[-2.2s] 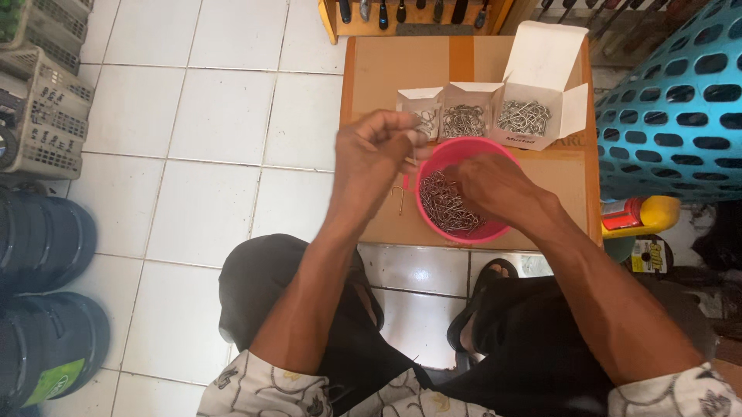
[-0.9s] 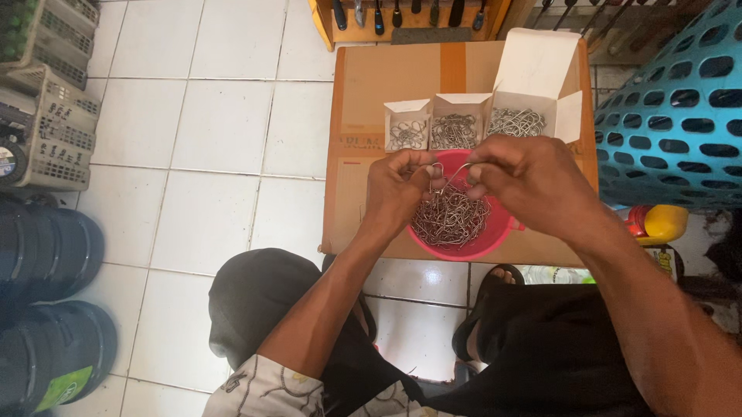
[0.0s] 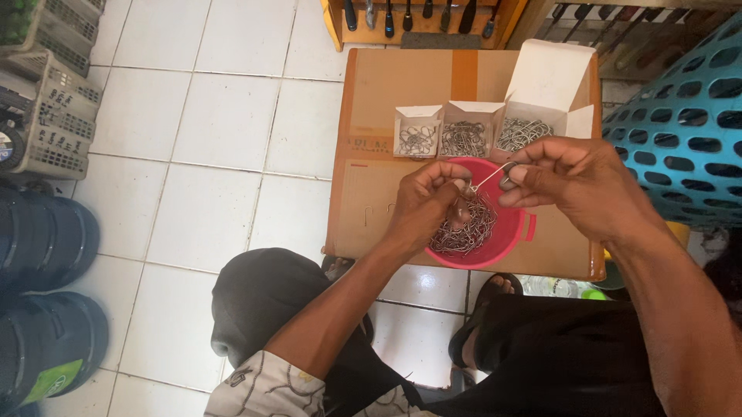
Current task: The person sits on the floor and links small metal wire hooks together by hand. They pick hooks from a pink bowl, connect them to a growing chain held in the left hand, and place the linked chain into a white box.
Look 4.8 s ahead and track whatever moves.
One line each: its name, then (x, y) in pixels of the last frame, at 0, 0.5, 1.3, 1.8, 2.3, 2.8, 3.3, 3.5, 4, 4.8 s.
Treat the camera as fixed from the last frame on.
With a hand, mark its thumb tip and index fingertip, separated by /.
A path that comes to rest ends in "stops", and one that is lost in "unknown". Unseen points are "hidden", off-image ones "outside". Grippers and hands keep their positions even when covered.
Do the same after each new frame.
small silver metal hook: (467, 188) (458, 189) (466, 192) (468, 192) (467, 194) (459, 180) (447, 174) (443, 170) stops
long silver metal hook: (493, 173) (496, 177) (486, 194) (487, 190) (479, 192) (534, 138) hidden hidden hidden hidden
left hand: (461, 183)/(469, 179) (445, 171)/(458, 165) (465, 188)/(468, 185) (462, 189)/(471, 180) (468, 192)/(473, 181) (456, 172)/(459, 171) (444, 169)/(449, 162) (439, 165)/(445, 156) stops
right hand: (510, 172)/(503, 170) (515, 176)/(511, 179) (496, 192)/(491, 204) (505, 191)/(487, 186) (493, 189)/(478, 189) (547, 139)/(539, 139) (559, 125)/(553, 110) (541, 133)/(529, 128) (473, 218)/(458, 208) (488, 196)/(485, 205)

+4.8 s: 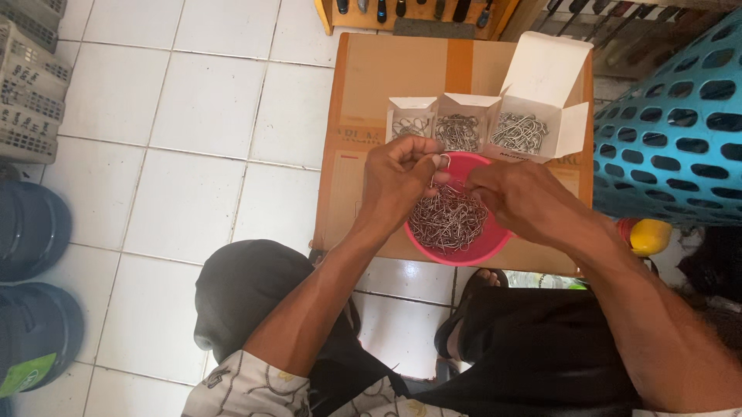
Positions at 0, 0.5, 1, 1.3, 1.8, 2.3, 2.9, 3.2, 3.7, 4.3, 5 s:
small silver metal hook: (441, 163) (452, 175) (452, 177) (453, 177) (409, 132) (381, 117) (387, 122) (399, 132) (404, 137) (413, 140) (421, 147)
medium silver metal hook: (461, 183) (465, 180) (461, 179) (462, 179) (465, 154) hidden hidden hidden hidden hidden hidden
left hand: (436, 161)/(442, 151) (449, 175)/(455, 162) (452, 176)/(456, 162) (451, 177)/(456, 165) (404, 131)/(408, 116) (378, 119)/(380, 102) (383, 124)/(385, 107) (395, 131)/(398, 115) (402, 137)/(407, 121) (410, 139)/(414, 124) (417, 147)/(424, 132)
right hand: (484, 193)/(480, 202) (471, 180)/(464, 175) (469, 180)/(462, 174) (471, 179)/(466, 172) (477, 158)/(467, 157) (436, 132)/(434, 134) (439, 132)/(439, 141) (460, 199)/(449, 204) (446, 192)/(448, 199) (463, 199)/(454, 201) (470, 200)/(456, 202)

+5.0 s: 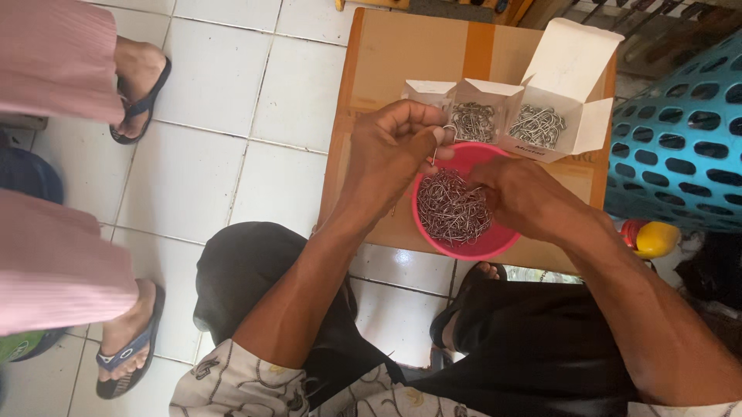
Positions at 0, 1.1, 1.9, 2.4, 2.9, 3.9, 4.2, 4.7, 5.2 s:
small silver metal hook: (443, 136) (465, 190) (478, 183) (478, 172) (478, 173) (476, 182) (476, 180) (471, 177) (463, 162)
long silver metal hook: (468, 189) (478, 195) (488, 192) (483, 185) (489, 178) (483, 181) (484, 180) (493, 169) hidden
left hand: (439, 135)/(446, 119) (453, 187)/(467, 190) (469, 181)/(470, 188) (467, 173)/(470, 170) (468, 175)/(468, 180) (473, 181)/(485, 172) (477, 180)/(483, 173) (471, 174)/(477, 166) (463, 160)/(470, 147)
right hand: (484, 194)/(469, 194) (489, 194)/(482, 200) (499, 190)/(481, 194) (483, 202)/(480, 208) (489, 183)/(474, 167) (497, 172)/(492, 181) (497, 171)/(495, 182) (514, 159)/(499, 157) (574, 114)/(567, 111)

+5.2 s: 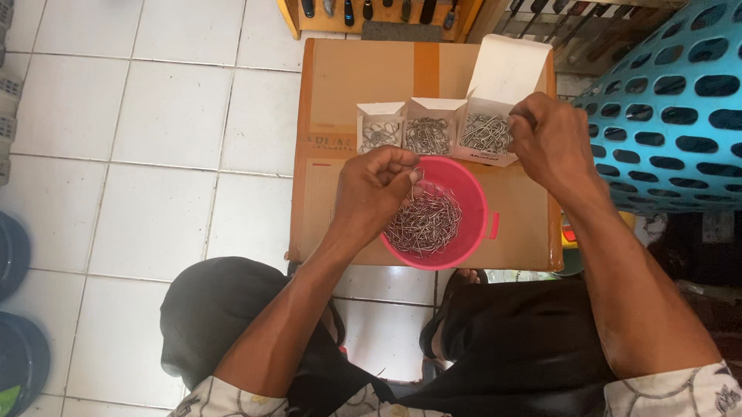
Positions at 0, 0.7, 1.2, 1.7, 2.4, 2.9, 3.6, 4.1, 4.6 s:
small silver metal hook: (415, 177) (407, 162) (407, 163) (410, 170) (425, 185) (431, 193) (422, 183) (401, 161) (400, 159)
medium silver metal hook: hidden hidden hidden (432, 201) (439, 191) (441, 191) (449, 181) (451, 139) hidden
left hand: (414, 176)/(420, 162) (406, 163)/(410, 148) (405, 163)/(408, 148) (409, 168)/(415, 153) (425, 180)/(427, 170) (424, 195)/(438, 182) (426, 181)/(431, 170) (397, 161)/(406, 142) (395, 159)/(404, 139)
right hand: (516, 121)/(509, 119) (427, 203)/(417, 205) (425, 205)/(423, 207) (444, 205)/(438, 208) (445, 193)/(431, 195) (446, 191)/(447, 189) (459, 180)/(450, 181) (460, 136)/(455, 132) (450, 139)/(441, 139)

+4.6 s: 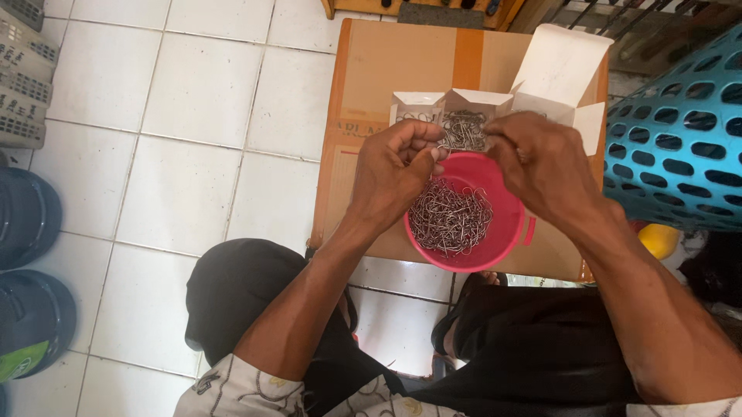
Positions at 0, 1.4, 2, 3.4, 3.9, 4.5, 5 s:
small silver metal hook: (438, 154) (448, 165) (458, 186) (461, 188) (456, 178) (453, 175) (447, 164)
long silver metal hook: hidden (457, 206) (471, 199) (472, 198) (523, 143) hidden hidden
left hand: (433, 154)/(445, 134) (440, 163)/(453, 147) (454, 185)/(467, 178) (453, 188)/(468, 181) (457, 174)/(460, 165) (448, 171)/(457, 162) (440, 162)/(451, 145)
right hand: (493, 136)/(484, 135) (469, 206)/(456, 208) (475, 184)/(471, 189) (479, 182)/(476, 189) (538, 135)/(525, 134) (570, 111)/(572, 90) (469, 199)/(456, 196)

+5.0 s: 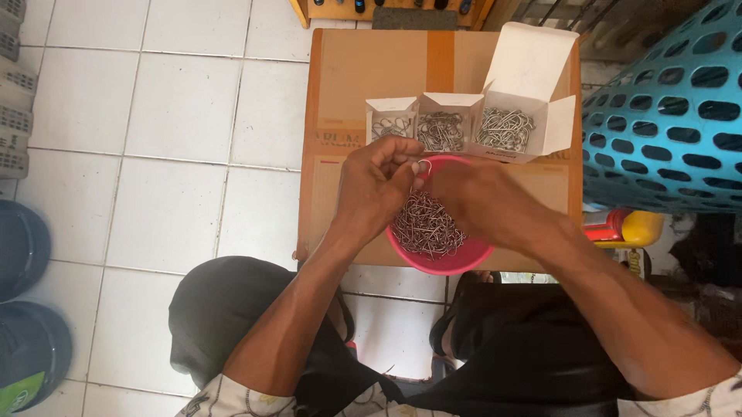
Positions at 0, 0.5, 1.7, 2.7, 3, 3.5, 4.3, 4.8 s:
right hand: (447, 201)/(435, 199) (440, 210)/(433, 212) (449, 216)/(452, 216) (443, 210)/(453, 219) (451, 212)/(444, 220) (448, 213)/(453, 220) (446, 200)/(442, 199) (441, 191)/(437, 190)

